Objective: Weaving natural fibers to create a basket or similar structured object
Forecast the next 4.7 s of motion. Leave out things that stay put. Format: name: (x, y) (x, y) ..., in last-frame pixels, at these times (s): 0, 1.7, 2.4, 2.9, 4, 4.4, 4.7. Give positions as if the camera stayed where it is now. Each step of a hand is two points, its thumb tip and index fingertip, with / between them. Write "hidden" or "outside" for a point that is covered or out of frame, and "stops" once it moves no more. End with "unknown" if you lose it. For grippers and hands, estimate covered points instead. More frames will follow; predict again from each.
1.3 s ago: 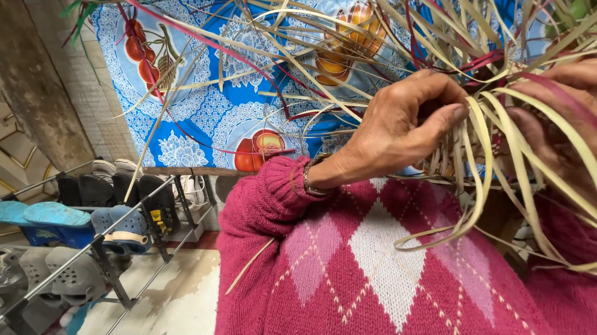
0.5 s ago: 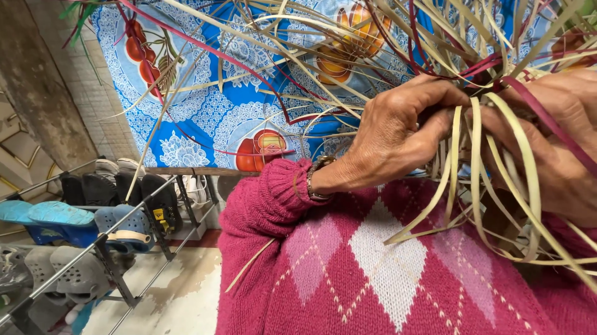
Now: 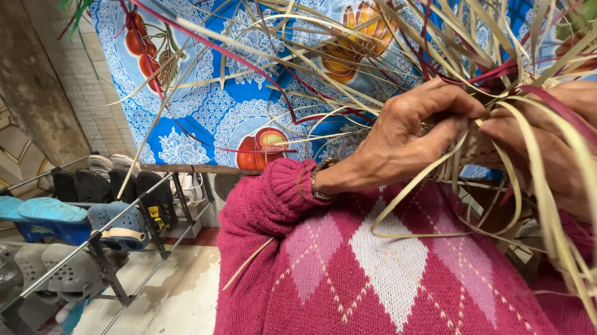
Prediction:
partly woven palm basket with loose strands: (485, 121) (546, 34) outside outside outside outside (475, 5)
left hand: (463, 118)/(480, 117) (547, 31)/(496, 31) outside outside outside (446, 0)/(441, 10) (453, 42)/(459, 10)
right hand: (490, 140)/(509, 134) (512, 47)/(524, 18) outside (437, 3)/outside (436, 47)/(446, 4) (444, 51)/(458, 5) (455, 45)/outside

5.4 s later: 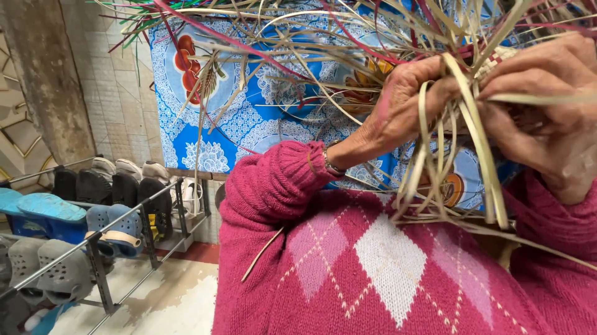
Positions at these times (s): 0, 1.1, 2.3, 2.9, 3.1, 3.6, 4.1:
partly woven palm basket with loose strands: (493, 70) (532, 87) (512, 62) (510, 71) (521, 73) (506, 77) (514, 79)
left hand: (466, 83)/(476, 86) (471, 90)/(457, 102) (455, 114)/(451, 92) (458, 110)/(466, 101) (462, 108)/(471, 96) (469, 120)/(479, 108) (472, 102)/(479, 98)
right hand: (470, 97)/(483, 94) (446, 146)/(438, 136) (463, 107)/(460, 81) (462, 136)/(463, 112) (463, 138)/(463, 119) (462, 123)/(478, 97) (486, 132)/(489, 108)

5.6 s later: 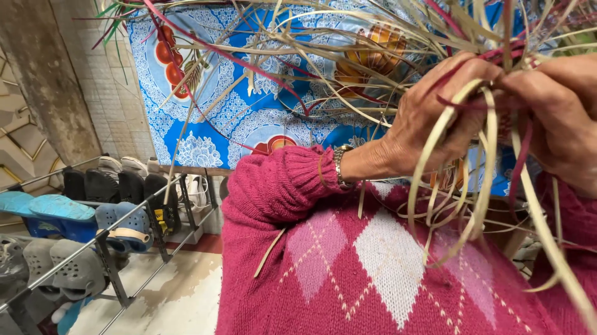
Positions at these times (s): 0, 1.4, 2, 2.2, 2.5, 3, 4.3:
partly woven palm basket with loose strands: (504, 88) (517, 107) (524, 77) (567, 52) (547, 47) (549, 30) (546, 25)
left hand: (496, 94)/(495, 84) (486, 115)/(502, 97) (511, 83)/(514, 77) (531, 53)/(532, 8) (518, 60)/(530, 19) (512, 51)/(517, 62) (360, 170)/(365, 161)
right hand: (502, 89)/(532, 113) (522, 90)/(531, 80) (502, 174)/(475, 149) (518, 191)/(480, 197) (536, 59)/(526, 51) (488, 79)/(495, 73) (480, 69)/(490, 53)

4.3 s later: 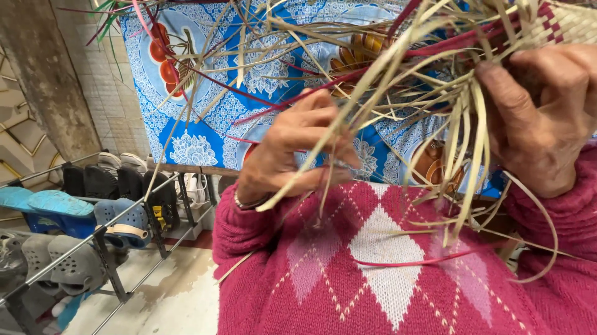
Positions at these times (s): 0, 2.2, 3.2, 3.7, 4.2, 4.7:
partly woven palm basket with loose strands: (541, 33) (546, 68) (559, 68) (559, 68) (561, 71) (575, 66)
left hand: (351, 176)/(357, 167) (473, 89)/(479, 77) (491, 89)/(499, 92) (500, 115)/(513, 91) (503, 86)/(522, 69) (517, 77)/(532, 61)
right hand: (474, 76)/(484, 59) (550, 104)/(552, 81) (506, 109)/(525, 99) (525, 122)/(530, 129) (523, 92)/(539, 83) (533, 110)/(550, 94)

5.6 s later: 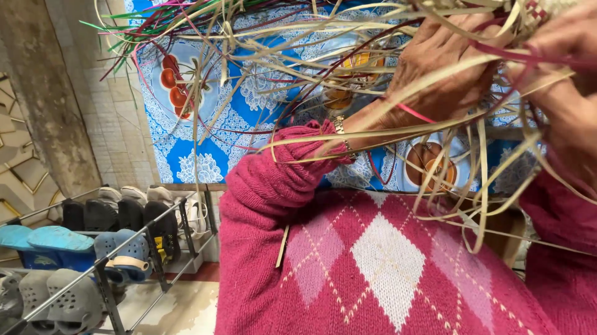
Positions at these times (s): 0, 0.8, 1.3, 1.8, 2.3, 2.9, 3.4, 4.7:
partly woven palm basket with loose strands: (532, 19) (553, 21) (550, 25) (550, 41) (539, 27) (543, 40) (522, 59) (481, 52)
left hand: (504, 53)/(507, 26) (489, 52)/(499, 36) (494, 70)/(505, 41) (488, 81)/(506, 42) (480, 56)/(491, 38) (499, 69)/(511, 52) (507, 100)/(512, 24) (473, 42)/(485, 30)
right hand: (518, 61)/(536, 60) (500, 66)/(518, 60) (510, 67)/(519, 79) (499, 137)/(506, 131) (489, 78)/(498, 76) (494, 73)/(513, 91) (541, 89)/(536, 82) (473, 11)/(493, 42)

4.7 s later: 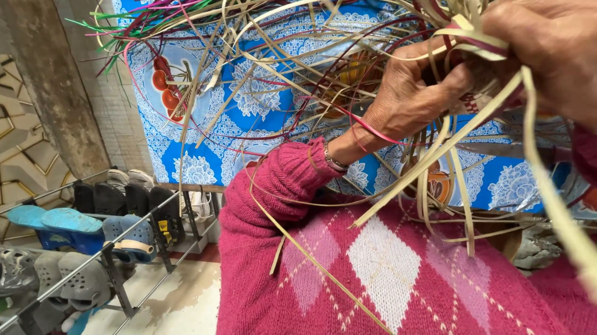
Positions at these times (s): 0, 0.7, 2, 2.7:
partly woven palm basket with loose strands: (485, 74) (509, 52) (531, 55) (498, 58)
left hand: (477, 64)/(491, 51) (478, 59)/(485, 49) (482, 71)/(466, 79) (478, 65)/(464, 58)
right hand: (480, 27)/(500, 64) (525, 125)/(494, 92) (591, 81)/(582, 45) (498, 49)/(493, 28)

